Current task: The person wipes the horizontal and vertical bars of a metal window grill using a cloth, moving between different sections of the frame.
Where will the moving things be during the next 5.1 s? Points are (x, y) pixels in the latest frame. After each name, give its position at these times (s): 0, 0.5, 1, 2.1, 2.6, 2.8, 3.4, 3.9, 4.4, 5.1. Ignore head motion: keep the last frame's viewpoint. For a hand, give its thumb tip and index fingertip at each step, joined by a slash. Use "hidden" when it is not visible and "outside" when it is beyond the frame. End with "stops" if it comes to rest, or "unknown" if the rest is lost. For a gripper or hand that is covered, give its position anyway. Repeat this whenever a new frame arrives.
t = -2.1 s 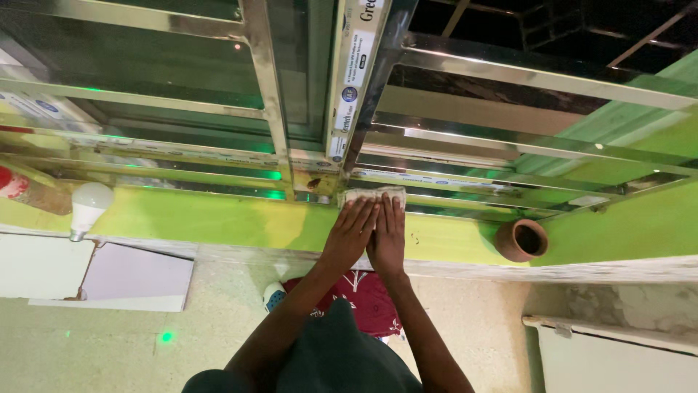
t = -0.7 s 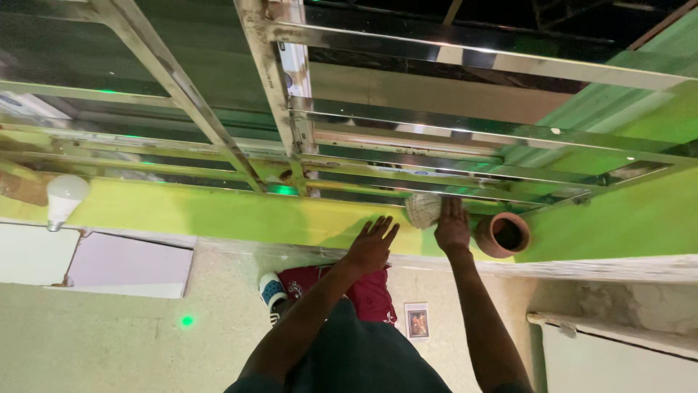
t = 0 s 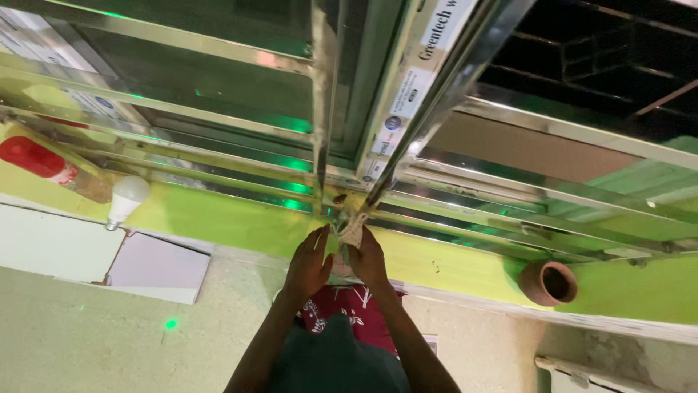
white checked cloth: (349, 230) (345, 208) (340, 212) (532, 178) outside (459, 34) (547, 190) (661, 140) outside (633, 229)
left hand: (331, 256)/(326, 225) (320, 264)/(318, 241) (328, 247)/(321, 221) (340, 264)/(342, 242) (356, 262)/(360, 243) (352, 256)/(356, 239) (329, 260)/(332, 241) (357, 270)/(362, 250) (471, 327)/(473, 306) (464, 344)/(459, 321)
right hand: (348, 248)/(354, 222) (343, 230)/(340, 208) (336, 242)/(338, 212) (511, 186)/(539, 170) outside (437, 63)/outside (539, 208)/(557, 186) (631, 151)/(661, 124) outside (622, 242)/(655, 206)

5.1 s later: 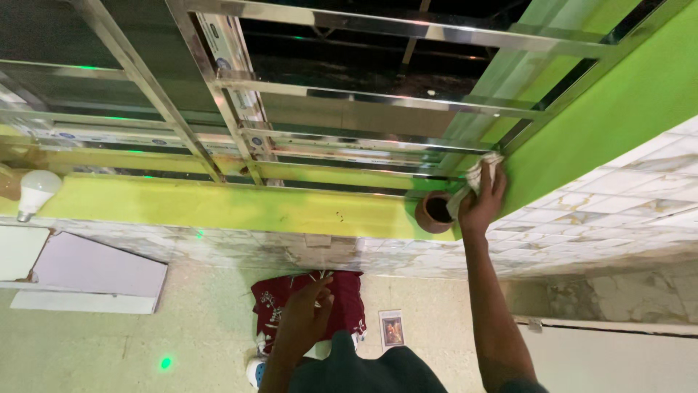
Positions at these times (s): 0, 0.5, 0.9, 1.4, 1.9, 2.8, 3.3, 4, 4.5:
white checked cloth: (478, 180) (549, 93) (544, 102) (596, 115) (513, 128) (468, 193) (457, 187) (422, 212) (398, 202)
left hand: (331, 298)/(330, 278) (335, 296)/(335, 280) (338, 294)/(339, 280) (331, 275)/(332, 258) (324, 291)/(322, 273) (359, 311)/(360, 292) (361, 313)/(363, 297) (354, 316)/(354, 300) (291, 330)/(291, 312)
right hand: (474, 194)/(488, 157) (544, 128)/(549, 95) (543, 127)/(541, 98) (575, 139)/(592, 105) (506, 161)/(507, 128) (472, 215)/(462, 188) (453, 199)/(455, 176) (423, 206)/(423, 185) (390, 209)/(399, 197)

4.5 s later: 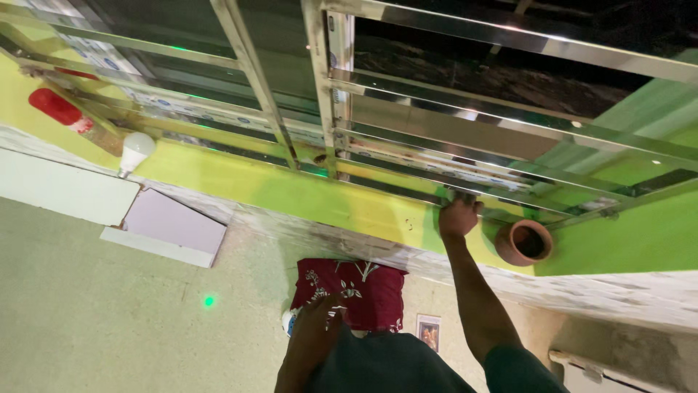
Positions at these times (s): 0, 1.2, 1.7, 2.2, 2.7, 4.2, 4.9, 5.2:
white checked cloth: (458, 196) (273, 244) (182, 255) (83, 201) (34, 188) (110, 123) (108, 132) (120, 122)
left hand: (339, 312)/(341, 295) (196, 257)/(204, 244) (178, 242)/(175, 244) (78, 207)/(104, 184) outside/(17, 169) outside (44, 174)/(50, 129) (44, 162)/(53, 149)
right hand: (448, 202)/(460, 191) (281, 230)/(272, 221) (192, 253)/(213, 222) (99, 186)/(124, 152) (61, 186)/(88, 156) (103, 136)/(133, 94) (127, 150)/(167, 135) (128, 149)/(124, 119)

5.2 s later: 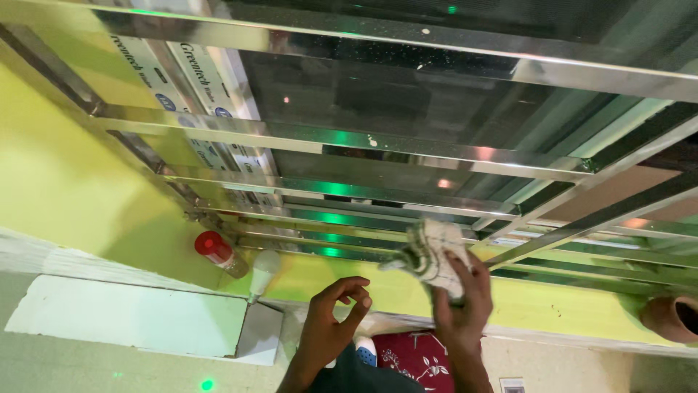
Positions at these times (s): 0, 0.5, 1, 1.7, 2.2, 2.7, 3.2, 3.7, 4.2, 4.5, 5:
white checked cloth: (434, 253) (318, 195) (369, 203) (286, 196) (423, 199) (358, 194) (432, 203) (439, 211) (436, 208) (435, 205) (427, 212)
sliding mesh window panel: (409, 109) (409, 109) (409, 109) (409, 109) (409, 109) (409, 109) (409, 109) (392, 107) (390, 110) (397, 102) (395, 110)
left hand: (368, 301)/(366, 285) (317, 290)/(316, 277) (333, 303)/(332, 291) (337, 320)/(336, 307) (362, 307)/(361, 294) (323, 253)/(319, 238) (258, 182)/(213, 154) (236, 121)/(192, 112) (230, 115)/(211, 107) (263, 115)/(225, 106) (261, 126)/(211, 108)
right hand: (440, 278)/(452, 253) (304, 208)/(321, 164) (363, 221)/(372, 182) (286, 219)/(278, 174) (420, 231)/(416, 190) (350, 216)/(361, 174) (434, 232)/(437, 193) (437, 240)/(439, 199) (432, 240)/(435, 197) (431, 236)/(437, 195) (425, 245)/(428, 201)

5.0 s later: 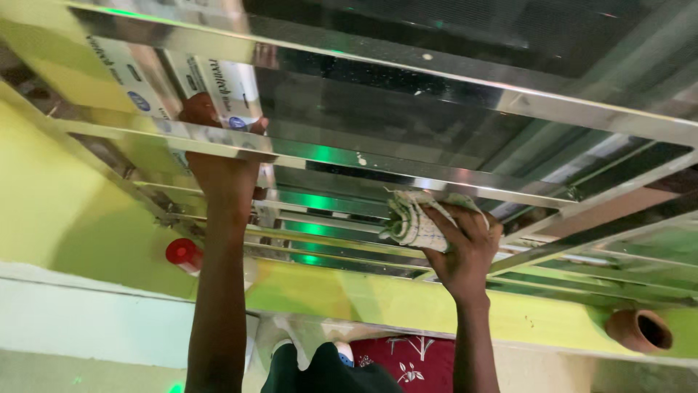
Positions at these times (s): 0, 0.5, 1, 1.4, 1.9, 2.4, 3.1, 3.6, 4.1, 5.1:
white checked cloth: (425, 219) (445, 228) (679, 269) outside (681, 10) (552, 151) outside outside outside hidden
sliding mesh window panel: (398, 120) (410, 119) (421, 91) stops
left hand: (270, 129)/(221, 108) (272, 132)/(223, 106) (302, 187)/(252, 170) (366, 286)/(346, 260) (363, 294)/(354, 275) (370, 310)/(368, 292) (385, 314)/(384, 296) (408, 340)/(407, 316) (413, 382)/(408, 357) outside
right hand: (422, 251)/(428, 209) (453, 254)/(455, 220) (662, 297)/(691, 295) (651, 117)/outside (649, 25)/outside (527, 161)/(597, 147) outside outside outside unknown

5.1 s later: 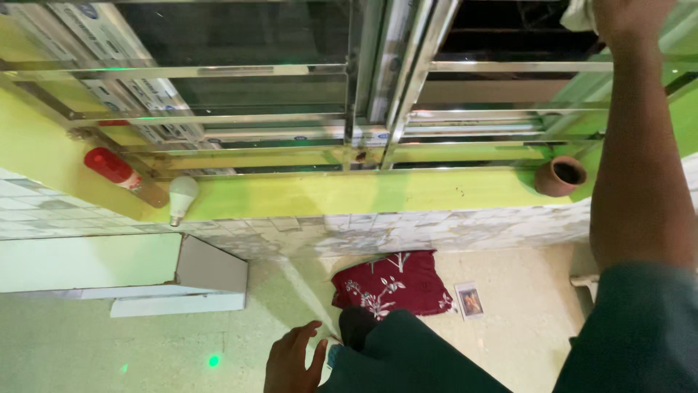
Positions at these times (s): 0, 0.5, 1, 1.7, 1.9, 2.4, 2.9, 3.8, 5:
white checked cloth: hidden hidden outside outside outside outside outside (451, 51) (439, 109)
left hand: (322, 342)/(317, 320) (360, 324)/(355, 304) (385, 311)/(383, 287) (513, 202)/(504, 177) (506, 193)/(497, 167) outside (506, 20)/outside (471, 203)/(462, 186) (433, 256)/(421, 248)

